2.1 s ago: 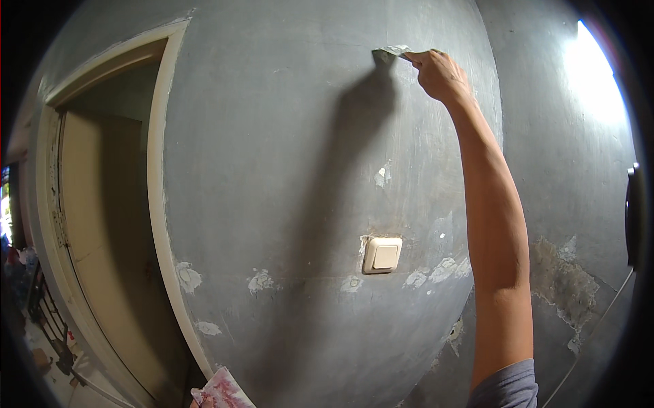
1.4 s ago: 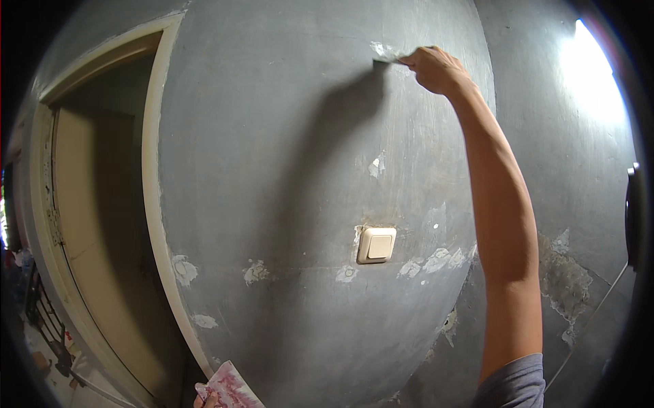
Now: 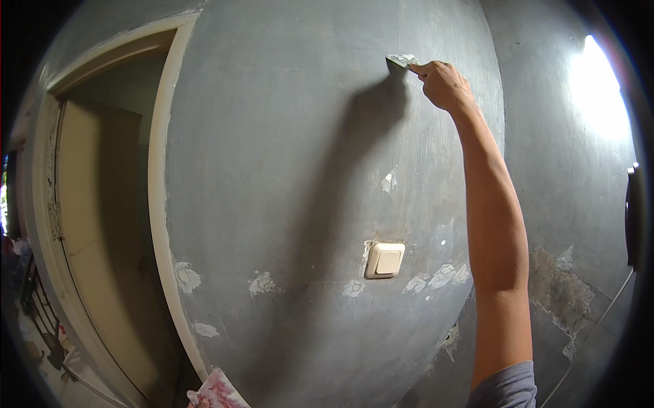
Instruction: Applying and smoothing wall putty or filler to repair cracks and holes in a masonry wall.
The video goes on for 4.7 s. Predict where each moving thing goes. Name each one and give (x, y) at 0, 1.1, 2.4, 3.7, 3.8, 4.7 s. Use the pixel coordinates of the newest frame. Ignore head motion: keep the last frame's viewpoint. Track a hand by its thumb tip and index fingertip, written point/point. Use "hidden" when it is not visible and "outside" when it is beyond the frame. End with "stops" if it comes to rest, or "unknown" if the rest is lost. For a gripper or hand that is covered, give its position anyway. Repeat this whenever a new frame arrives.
metal putty knife with wooden handle: (408, 65) (429, 328) outside hidden hidden hidden
wide red plastic scraper: (218, 393) (201, 405) outside outside outside outside
left hand: (201, 397)/(205, 398) (181, 402)/(183, 394) outside outside outside outside
right hand: (432, 78)/(414, 68) (436, 338)/(424, 326) unknown

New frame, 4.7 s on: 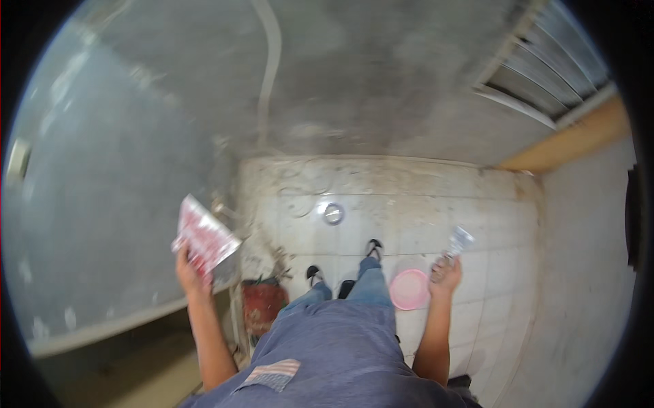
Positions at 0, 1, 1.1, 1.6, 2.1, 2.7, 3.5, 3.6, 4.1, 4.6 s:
metal putty knife with wooden handle: (453, 251) (454, 291) (445, 304) (425, 323) (450, 314) (453, 362) (470, 313) (466, 295) (448, 230) (390, 245)
wide red plastic scraper: (204, 239) (238, 205) (239, 207) (242, 205) (290, 207) (390, 210) (314, 201) (304, 209) (309, 220) (310, 220)
left hand: (183, 244)/(188, 236) (215, 205)/(225, 195) (216, 203)/(227, 194) (222, 199)/(234, 191) (273, 200)/(282, 194) (384, 194)/(389, 196) (295, 193)/(300, 197) (287, 202)/(293, 205) (292, 211)/(296, 214) (300, 211)/(301, 215)
right hand: (454, 254)/(445, 254) (456, 295)/(456, 289) (448, 307)/(447, 301) (426, 329)/(426, 322) (453, 319)/(452, 313) (452, 366)/(452, 362) (467, 321)/(462, 316) (471, 301)/(465, 297) (454, 232)/(448, 232) (396, 247)/(390, 246)

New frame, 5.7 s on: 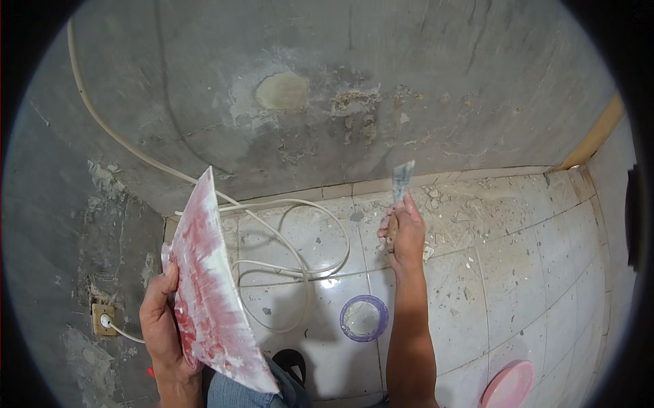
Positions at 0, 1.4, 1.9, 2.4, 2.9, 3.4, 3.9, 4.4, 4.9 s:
metal putty knife with wooden handle: (399, 199) (341, 143) (317, 172) (331, 166) (332, 163) (336, 164) (389, 115) (320, 148) (362, 151)
wide red plastic scraper: (212, 291) (199, 298) (201, 295) (194, 306) (195, 306) (220, 280) (271, 209) (236, 202) (245, 171)
left hand: (163, 266)/(185, 253) (158, 273)/(173, 281) (158, 268)/(178, 270) (144, 278)/(168, 270) (150, 276)/(174, 264) (176, 264)/(198, 252) (216, 190)/(235, 183) (199, 195)/(212, 188) (204, 150)/(217, 153)
right hand: (399, 204)/(403, 191) (345, 159)/(347, 130) (324, 189)/(321, 161) (331, 186)/(332, 153) (325, 193)/(329, 163) (338, 192)/(338, 170) (372, 132)/(374, 112) (333, 159)/(336, 132) (352, 167)/(354, 155)

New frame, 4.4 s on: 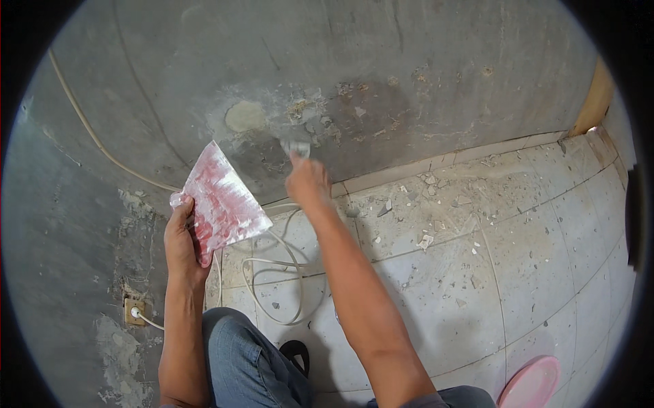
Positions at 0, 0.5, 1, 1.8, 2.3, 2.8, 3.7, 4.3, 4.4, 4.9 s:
metal putty knife with wooden handle: (298, 153) (339, 149) (410, 271) (446, 287) (514, 280) (510, 273) (500, 285) (467, 300) (463, 296) (463, 294)
wide red plastic scraper: (218, 204) (223, 180) (330, 319) (392, 311) (450, 316) (409, 303) (400, 292) (409, 267) (410, 278) (424, 331)
left hand: (189, 201)/(200, 196) (189, 170)/(201, 170) (320, 305)/(326, 306) (381, 300)/(387, 302) (442, 307)/(447, 301) (400, 290)/(404, 287) (388, 287)/(393, 280) (411, 250)/(406, 254) (414, 262)/(411, 266) (428, 322)/(433, 314)
right hand: (311, 161)/(312, 136) (330, 165)/(335, 154) (409, 278)/(408, 285) (440, 297)/(440, 303) (509, 286)/(501, 295) (512, 292)/(509, 303) (507, 297)/(499, 301) (478, 310)/(476, 307) (471, 307)/(469, 303) (473, 308)/(471, 302)

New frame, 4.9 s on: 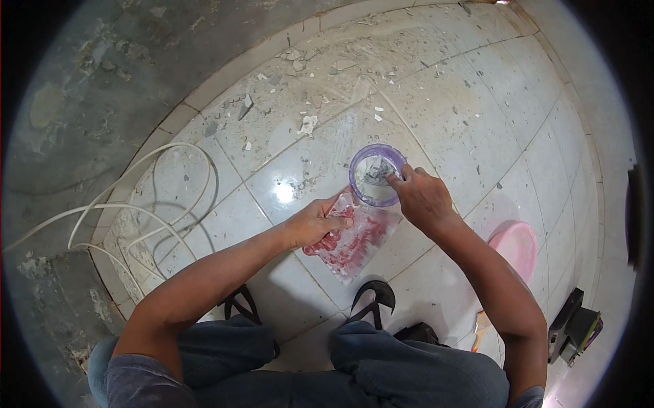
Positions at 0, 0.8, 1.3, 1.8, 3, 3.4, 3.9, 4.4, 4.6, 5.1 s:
metal putty knife with wooden handle: (384, 174) (393, 178) (408, 188) (414, 199) (418, 109) (306, 2) outside outside outside (196, 16)
wide red plastic scraper: (353, 236) (358, 228) (344, 218) (359, 242) (246, 141) (234, 121) (222, 138) (225, 135) (232, 137) (204, 110)
left hand: (352, 224)/(355, 210) (357, 221)/(363, 206) (342, 206)/(346, 206) (360, 233)/(371, 214) (223, 118)/(224, 123) (213, 112)/(219, 110) (203, 129)/(209, 128) (209, 129)/(212, 130) (211, 131)/(220, 130) (183, 106)/(189, 107)
right hand: (405, 189)/(399, 181) (416, 187)/(402, 183) (433, 193)/(417, 192) (432, 207)/(421, 206) (443, 123)/(419, 123) (319, 1)/(300, 5) outside outside outside (201, 10)/(195, 18)

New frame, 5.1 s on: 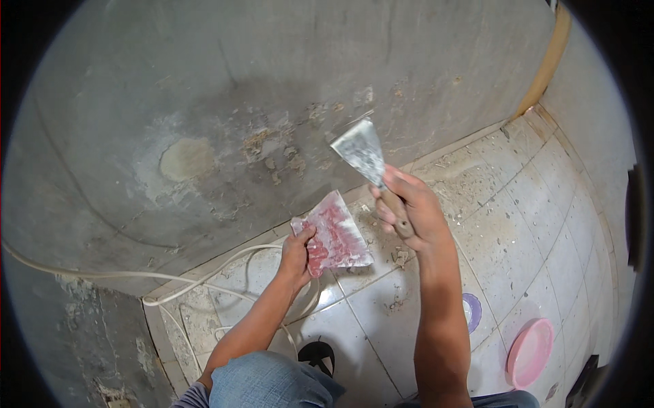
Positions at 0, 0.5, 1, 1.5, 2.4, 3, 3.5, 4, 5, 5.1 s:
metal putty knife with wooden handle: (374, 173) (389, 216) (410, 238) (408, 266) (403, 249) (407, 187) (367, 115) (388, 111) (369, 173) (375, 176)
wide red plastic scraper: (332, 236) (352, 226) (352, 230) (355, 213) (362, 231) (337, 235) (316, 237) (323, 240) (283, 267) (290, 258)
left hand: (314, 226)/(318, 228) (336, 207)/(342, 207) (340, 213)/(342, 212) (340, 204)/(340, 205) (348, 243)/(365, 227) (327, 240)/(326, 233) (308, 238)/(307, 241) (314, 238)/(313, 243) (269, 259)/(268, 263) (273, 250)/(273, 255)
right hand: (386, 176)/(367, 170) (420, 232)/(397, 212) (438, 252)/(416, 235) (417, 266)/(410, 277) (411, 245)/(403, 252) (407, 189)/(395, 186) (351, 129)/(360, 118) (373, 131)/(379, 119) (379, 175)/(365, 165) (378, 177)/(365, 166)

